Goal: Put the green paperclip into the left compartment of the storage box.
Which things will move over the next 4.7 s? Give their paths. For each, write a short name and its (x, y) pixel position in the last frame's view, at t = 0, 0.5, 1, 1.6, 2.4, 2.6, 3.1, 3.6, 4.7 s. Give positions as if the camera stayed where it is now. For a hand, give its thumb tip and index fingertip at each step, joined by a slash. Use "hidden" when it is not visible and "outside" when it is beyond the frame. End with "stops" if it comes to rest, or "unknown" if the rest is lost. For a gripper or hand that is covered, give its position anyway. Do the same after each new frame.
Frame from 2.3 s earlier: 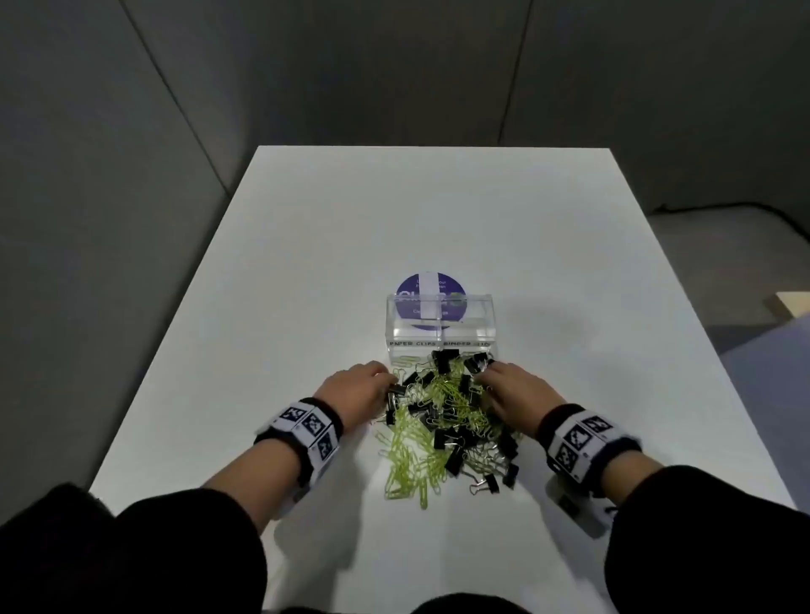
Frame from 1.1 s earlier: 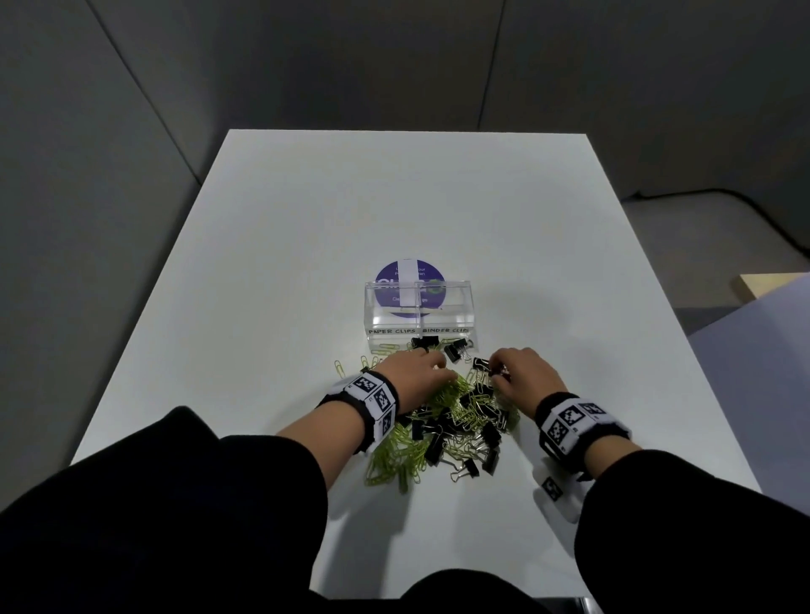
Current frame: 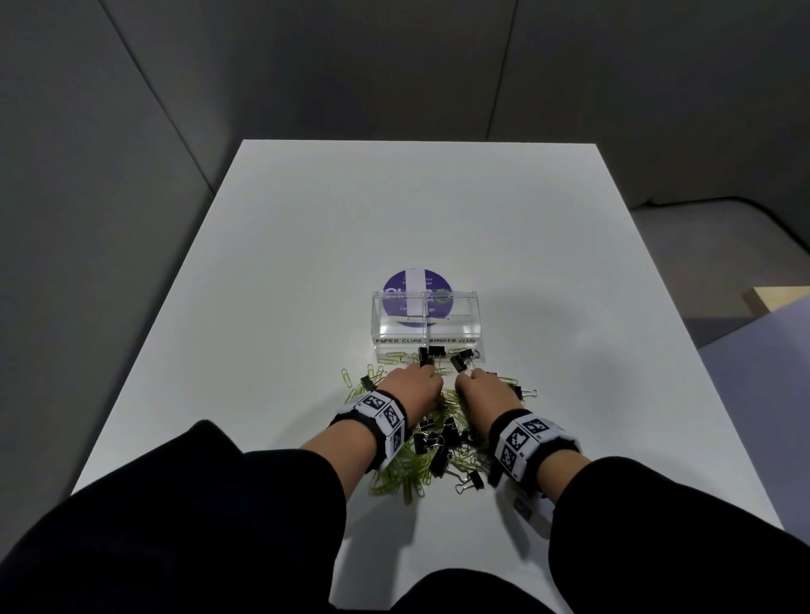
bunch of green paperclips: hidden hidden hidden hidden hidden hidden (399, 388) (372, 310) (395, 326)
bunch of green paperclips: hidden hidden hidden hidden hidden hidden (461, 391) (415, 299) hidden
left hand: (434, 394)/(433, 381) (429, 385)/(435, 374) (419, 373)/(426, 368) (403, 379)/(385, 395) (405, 387)/(392, 387) (409, 401)/(393, 386) (403, 390)/(394, 389) (378, 310)/(373, 310) (377, 361)/(387, 355)
right hand: (472, 393)/(464, 386) (469, 394)/(465, 386) (477, 367)/(462, 368) (468, 375)/(472, 392) (453, 409)/(465, 392) (455, 402)/(465, 390) (455, 391)/(462, 387) (403, 300)/(409, 305) (457, 381)/(454, 374)

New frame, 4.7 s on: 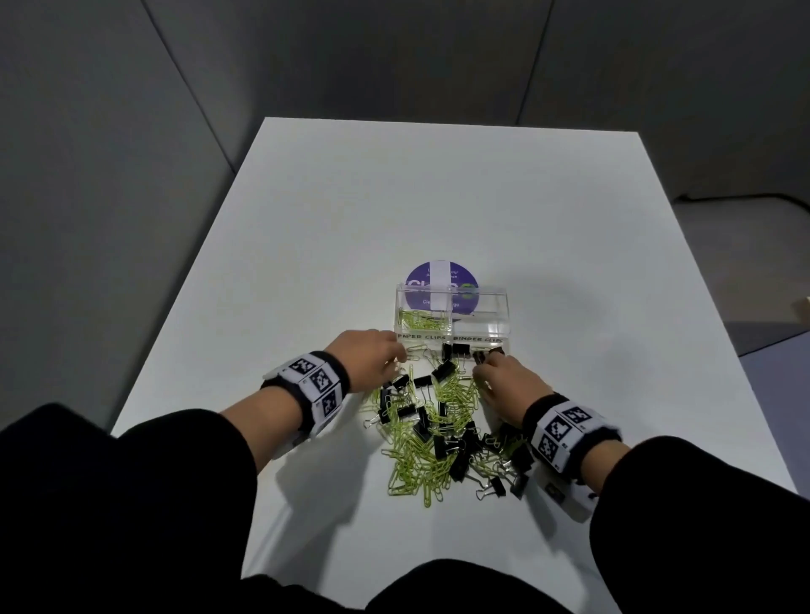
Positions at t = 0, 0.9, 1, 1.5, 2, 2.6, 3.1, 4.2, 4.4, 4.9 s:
small black binder clip: hidden (396, 392) (396, 392) (387, 405) (388, 394) (378, 383) (370, 387) (382, 391) stops
left hand: (399, 358)/(408, 351) (396, 412)/(395, 373) (392, 421)/(394, 374) (385, 409)/(389, 384) (385, 395)/(392, 379) (376, 384)/(384, 379) (374, 394)/(380, 378) (363, 400)/(360, 408) (361, 401)/(370, 406) (360, 418)/(369, 423)
right hand: (480, 382)/(476, 374) (453, 401)/(444, 375) (455, 399)/(444, 374) (460, 398)/(448, 378) (449, 400)/(449, 382) (476, 377)/(473, 371) (501, 380)/(497, 387) (501, 378)/(494, 380) (488, 393)/(489, 366) (462, 419)/(476, 403)

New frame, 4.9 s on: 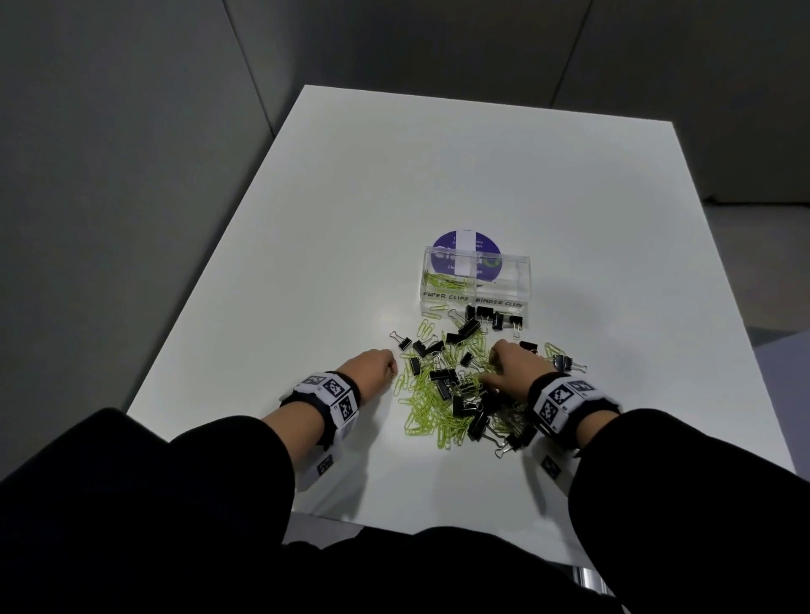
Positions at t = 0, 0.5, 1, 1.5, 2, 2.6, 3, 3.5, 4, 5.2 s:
bunch of green paperclips: hidden (401, 355) (423, 264) (454, 277) hidden hidden hidden hidden hidden hidden
bunch of green paperclips: (492, 362) (493, 352) (458, 261) hidden hidden hidden hidden hidden hidden hidden
bunch of green paperclips: hidden hidden hidden hidden hidden hidden (428, 335) (422, 329) (416, 322) hidden
left hand: (384, 365)/(391, 372) (405, 339)/(403, 348) (420, 246)/(423, 254) (460, 258)/(460, 260) (433, 323)/(456, 309) (429, 344)/(443, 317) (430, 338)/(426, 326) (432, 341)/(428, 337) (413, 319)/(414, 320) (426, 340)/(421, 344)
right hand: (479, 375)/(493, 362) (494, 353)/(496, 354) (458, 257)/(457, 260) (481, 289)/(478, 293) (508, 326)/(498, 320) (507, 334)/(505, 330) (501, 331)/(503, 329) (503, 335)/(504, 336) (476, 329)/(491, 335) (523, 327)/(507, 333)

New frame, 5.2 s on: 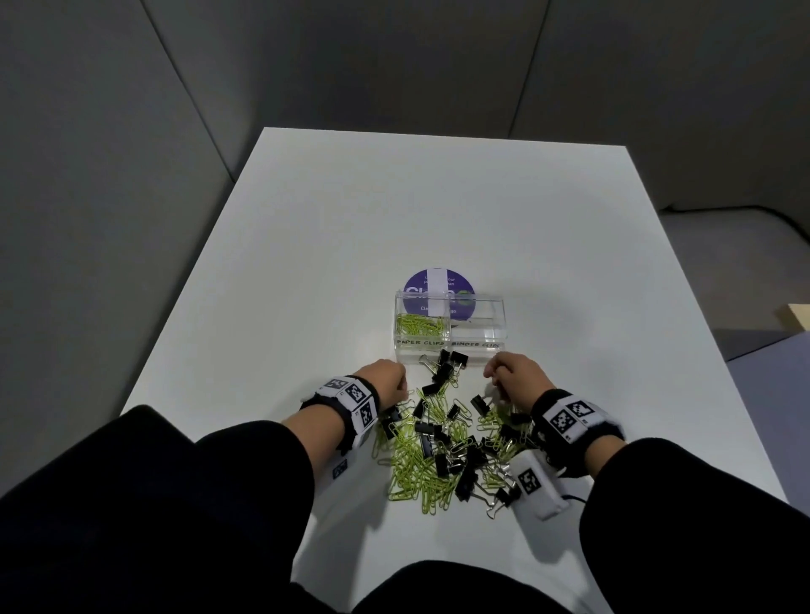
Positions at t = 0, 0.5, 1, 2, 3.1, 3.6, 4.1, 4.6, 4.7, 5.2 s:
bunch of green paperclips: hidden hidden hidden hidden (408, 305) (440, 325) hidden hidden hidden hidden
bunch of green paperclips: hidden hidden hidden (481, 409) (425, 309) hidden hidden hidden hidden hidden
large black binder clip: hidden hidden hidden hidden hidden hidden (441, 386) (438, 405) (436, 405) (414, 359)
black binder clip: hidden hidden hidden hidden hidden hidden hidden (475, 397) (482, 395) (498, 379)
left hand: (403, 390)/(399, 394) (402, 378)/(397, 389) (408, 378)/(413, 390) (434, 407)/(429, 401) (407, 296)/(403, 298) (443, 315)/(442, 314) (428, 389)/(442, 368) (427, 410)/(430, 386) (426, 409)/(426, 391) (411, 360)/(409, 351)
right hand: (502, 369)/(486, 377) (554, 371)/(569, 392) (550, 379)/(541, 384) (475, 414)/(496, 415) (429, 303)/(429, 310) (468, 364)/(455, 359) (468, 389)/(450, 357) (483, 405)/(469, 399) (485, 396)/(473, 390) (511, 371)/(493, 353)

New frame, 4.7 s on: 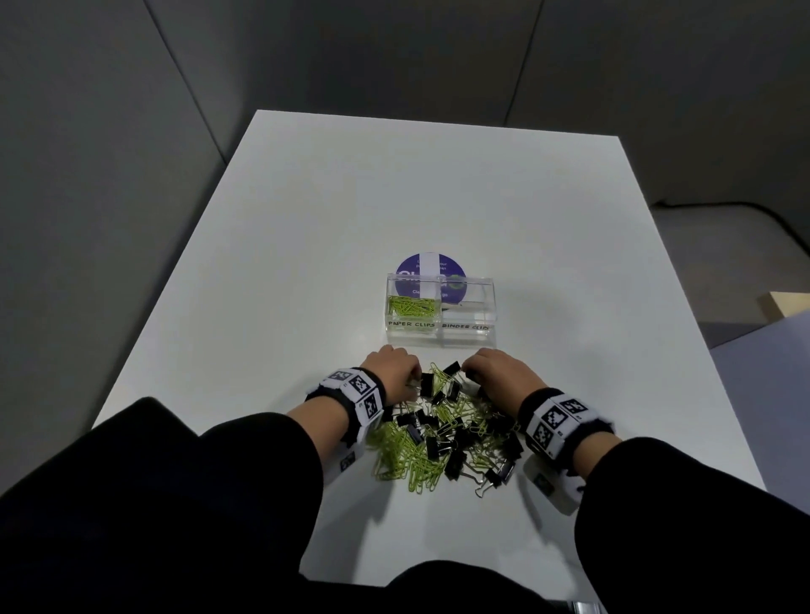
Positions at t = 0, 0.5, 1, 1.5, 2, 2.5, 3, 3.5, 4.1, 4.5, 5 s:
large black binder clip: (427, 385) (406, 340) stops
black binder clip: hidden (397, 394) (397, 391) (390, 347) (379, 344) stops
black binder clip: (472, 375) (487, 360) (483, 358) hidden hidden hidden hidden hidden hidden hidden hidden
black binder clip: hidden (453, 391) (455, 391) (478, 352) (502, 344) stops
black binder clip: hidden hidden hidden hidden hidden hidden hidden hidden (460, 375) (466, 371) (474, 367)
left hand: (417, 388)/(417, 371) (402, 340)/(401, 332) (404, 402)/(408, 382) (398, 353)/(400, 341) (436, 383)/(445, 368) (412, 396)/(433, 378) (406, 392)/(422, 383) (406, 404)/(417, 387) (405, 398)/(402, 388) stops
right hand: (474, 375)/(463, 370) (500, 353)/(484, 335) (450, 399)/(448, 373) (472, 355)/(467, 336) (465, 416)/(462, 397) (460, 417)/(459, 407) (437, 395)/(444, 385) (440, 393)/(453, 384) (444, 381)/(455, 372) (454, 360)/(466, 348) (416, 415)/(423, 405)

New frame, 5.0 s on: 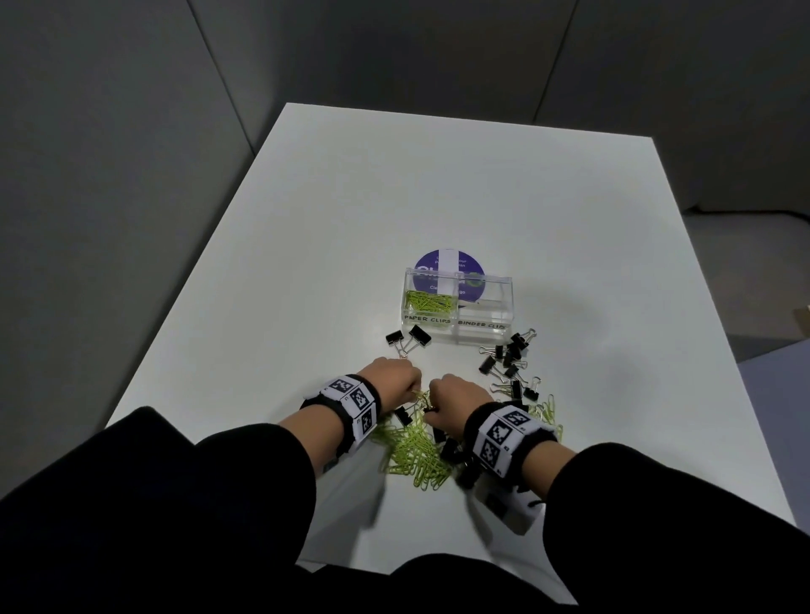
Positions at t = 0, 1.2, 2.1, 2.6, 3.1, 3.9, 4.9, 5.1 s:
bunch of green paperclips: (414, 449) (414, 449) (410, 436) (400, 432) (390, 419) (402, 294) (429, 300) (429, 300)
bunch of green paperclips: hidden hidden (424, 438) (413, 435) (433, 414) (439, 278) hidden hidden
left hand: (418, 392)/(413, 386) (370, 385)/(365, 383) (408, 439)/(405, 417) (401, 430)/(391, 416) (392, 423)/(384, 411) (402, 298)/(405, 292) (399, 359)/(393, 355) (366, 424)/(378, 384)
right hand: (427, 409)/(435, 399) (471, 373)/(468, 369) (414, 455)/(420, 409) (429, 440)/(416, 417) (434, 413)/(428, 406) (442, 263)/(437, 261) (433, 395)/(426, 375) (438, 406)/(417, 383)

